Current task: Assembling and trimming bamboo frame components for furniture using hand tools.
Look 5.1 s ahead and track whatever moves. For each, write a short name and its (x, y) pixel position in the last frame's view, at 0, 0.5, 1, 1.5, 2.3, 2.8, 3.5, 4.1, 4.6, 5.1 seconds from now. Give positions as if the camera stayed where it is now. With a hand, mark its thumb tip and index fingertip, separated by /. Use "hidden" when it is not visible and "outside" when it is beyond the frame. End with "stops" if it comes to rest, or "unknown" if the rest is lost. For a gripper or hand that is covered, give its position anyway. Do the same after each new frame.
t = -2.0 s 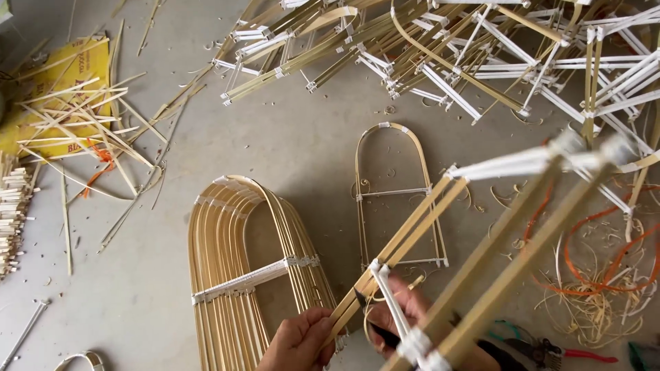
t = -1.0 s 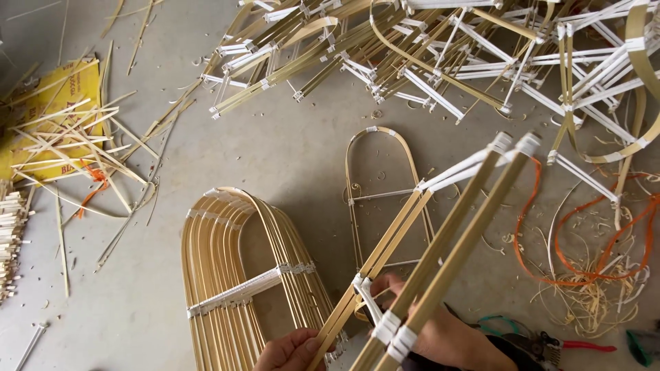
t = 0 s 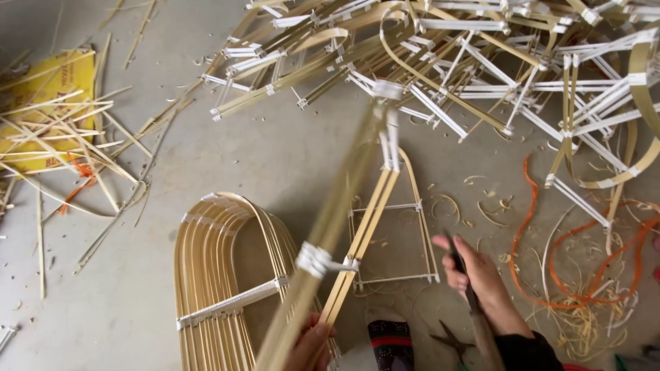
arched bamboo frame with white crossbars: (335, 263) (388, 305) (405, 318) (371, 315) (348, 269) (248, 212) (232, 304) (246, 299) (248, 297) (263, 300)
dark-bladed knife with wooden handle: (471, 299) (435, 331) (435, 319) (457, 326) (498, 290) stops
left hand: (316, 320)/(328, 325) (306, 333)/(316, 342) (297, 338)/(304, 347) (289, 343)/(294, 350) (291, 337)/(309, 348) (147, 343)/(208, 306) outside/(183, 324) (197, 369)/(192, 319) (199, 369)/(193, 318) (185, 338)/(161, 321)
right hand: (459, 242)/(441, 243) (399, 280)/(384, 257) (401, 277)/(385, 261) (407, 264)/(391, 247) (492, 231)/(504, 204) (330, 171)/(304, 150) (269, 263)/(273, 234) (288, 254)/(290, 225) (290, 252)/(289, 224) (358, 234)/(381, 246)

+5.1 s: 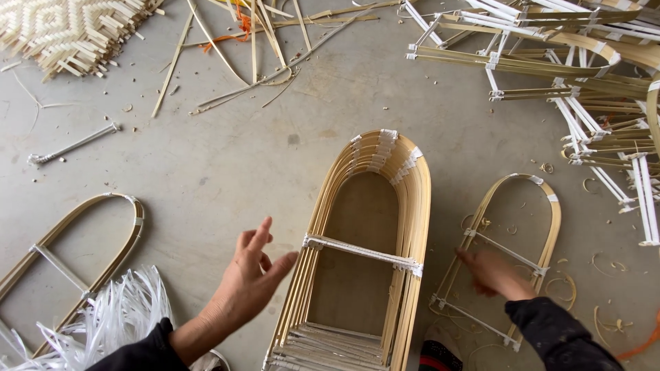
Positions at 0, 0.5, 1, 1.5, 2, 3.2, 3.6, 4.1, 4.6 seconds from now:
arched bamboo frame with white crossbars: (503, 254) (538, 211) (564, 204) (474, 250) (401, 269) (362, 254) (363, 254) (364, 252) (369, 242)
stack of arched bamboo frames: (356, 260) (356, 260) (356, 260) (356, 260) (356, 260) (356, 260) (356, 260) (356, 260) (362, 244)
left hand: (297, 258)/(266, 220) (283, 237)/(261, 211) (406, 223)/(392, 158) (379, 249)/(390, 204) (335, 351)/(327, 258) (299, 265)/(302, 220) (299, 263)/(302, 218) (288, 221)/(293, 236) (309, 209)/(320, 226)
right hand: (458, 248)/(468, 270) (532, 243)/(526, 241) outside/(646, 358) outside/(509, 346) (492, 280)/(476, 226) (419, 233)/(426, 211) (419, 231)/(424, 222) (417, 268)/(408, 266) (396, 270)/(386, 278)

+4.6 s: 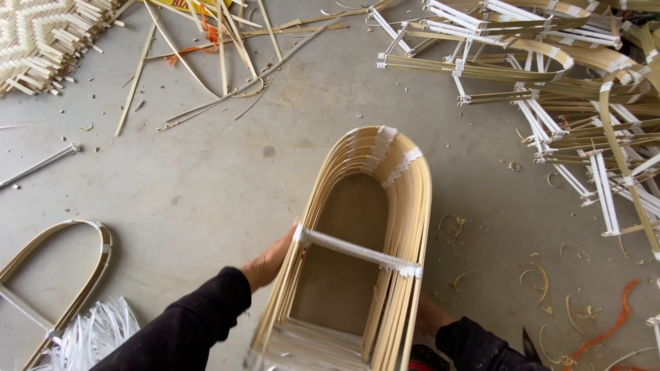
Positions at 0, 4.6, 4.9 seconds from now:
stack of arched bamboo frames: (351, 258) (316, 253) (316, 253)
right hand: (385, 277)/(376, 286) (455, 284)/(445, 278) (496, 284)/(488, 277)

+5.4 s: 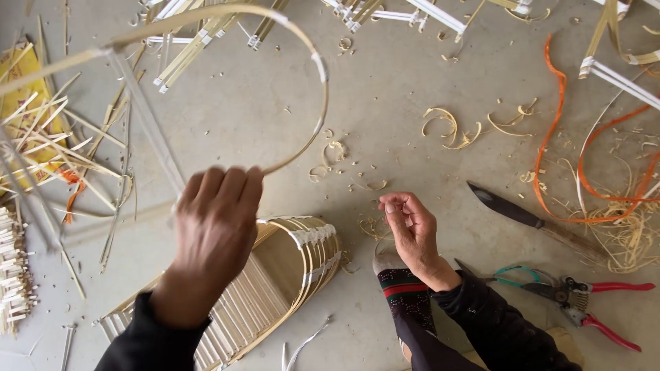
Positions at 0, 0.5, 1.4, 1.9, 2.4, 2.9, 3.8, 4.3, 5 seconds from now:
arched bamboo frame with white crossbars: (155, 134) (209, 170) stops
stack of arched bamboo frames: (237, 294) (237, 294) (216, 289) (217, 287) (219, 289) (227, 283) (248, 229) stops
left hand: (242, 195)/(254, 171) (294, 184)/(283, 181) (303, 247)/(311, 248) (309, 245)/(321, 246) (312, 240)/(325, 247) (313, 244)/(327, 247) outside outside/(267, 370) outside
right hand: (389, 205)/(384, 199) (379, 225)/(374, 219) (342, 265)/(331, 240) (343, 270)/(332, 241) (344, 275)/(333, 234) (350, 272)/(336, 233) (410, 62)/(421, 68) unknown

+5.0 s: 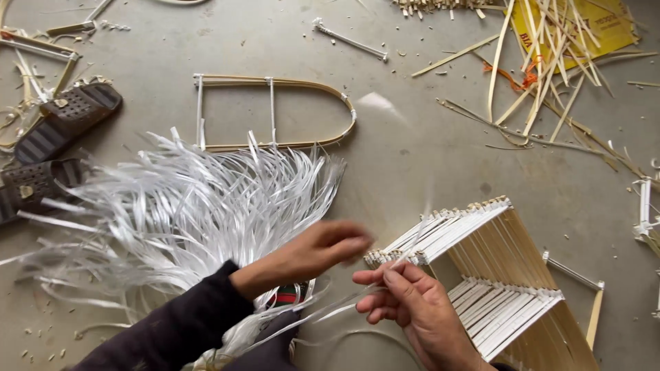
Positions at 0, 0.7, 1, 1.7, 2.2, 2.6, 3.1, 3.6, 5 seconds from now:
stack of arched bamboo frames: (490, 294) (490, 294) (490, 294) (474, 330) (503, 340) (519, 339) (521, 338) (507, 358) (525, 360)
white plastic tying strip: (387, 280) outside (617, 176) (492, 257) (556, 345) (411, 273) (413, 266) (424, 265) (489, 295)
left hand: (360, 248)/(364, 255) (233, 329)/(239, 323) (332, 230)/(332, 228) (385, 266)/(378, 278) (392, 290)/(399, 296) (400, 288)/(402, 292) (415, 271)/(415, 272) (432, 260)/(435, 263) (491, 304)/(491, 303)
right hand: (392, 278)/(372, 277) outside outside (486, 300)/(491, 302) (426, 297)/(429, 284) (426, 300)/(428, 290) (433, 313)/(435, 307) (438, 304)/(440, 301) (496, 306)/(490, 286)

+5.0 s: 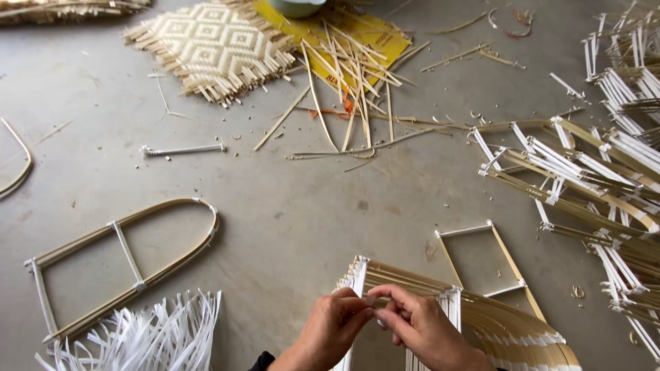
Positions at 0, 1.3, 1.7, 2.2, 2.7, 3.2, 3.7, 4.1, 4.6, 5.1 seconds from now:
white plastic tying strip: (371, 307) (363, 285) (357, 287) (389, 264) (366, 272) (359, 277) (354, 278) (359, 262) (373, 257) (361, 272)
left hand: (374, 315)/(376, 313) (331, 272)/(342, 281) (327, 263)/(332, 273) (380, 268)/(382, 272) (369, 287)/(367, 264) (340, 262)/(337, 275) (330, 261)/(325, 273) (335, 247)/(333, 264) (370, 260)/(374, 267) (354, 290)/(355, 265)
right hand: (380, 313)/(372, 296) (391, 269)/(391, 287) (399, 273)/(407, 285) (402, 262)/(390, 269) (368, 279)/(363, 273) (389, 260)/(393, 276) (393, 266)/(399, 278) (400, 251)/(399, 266) (359, 275)/(359, 266) (360, 275)/(357, 269)

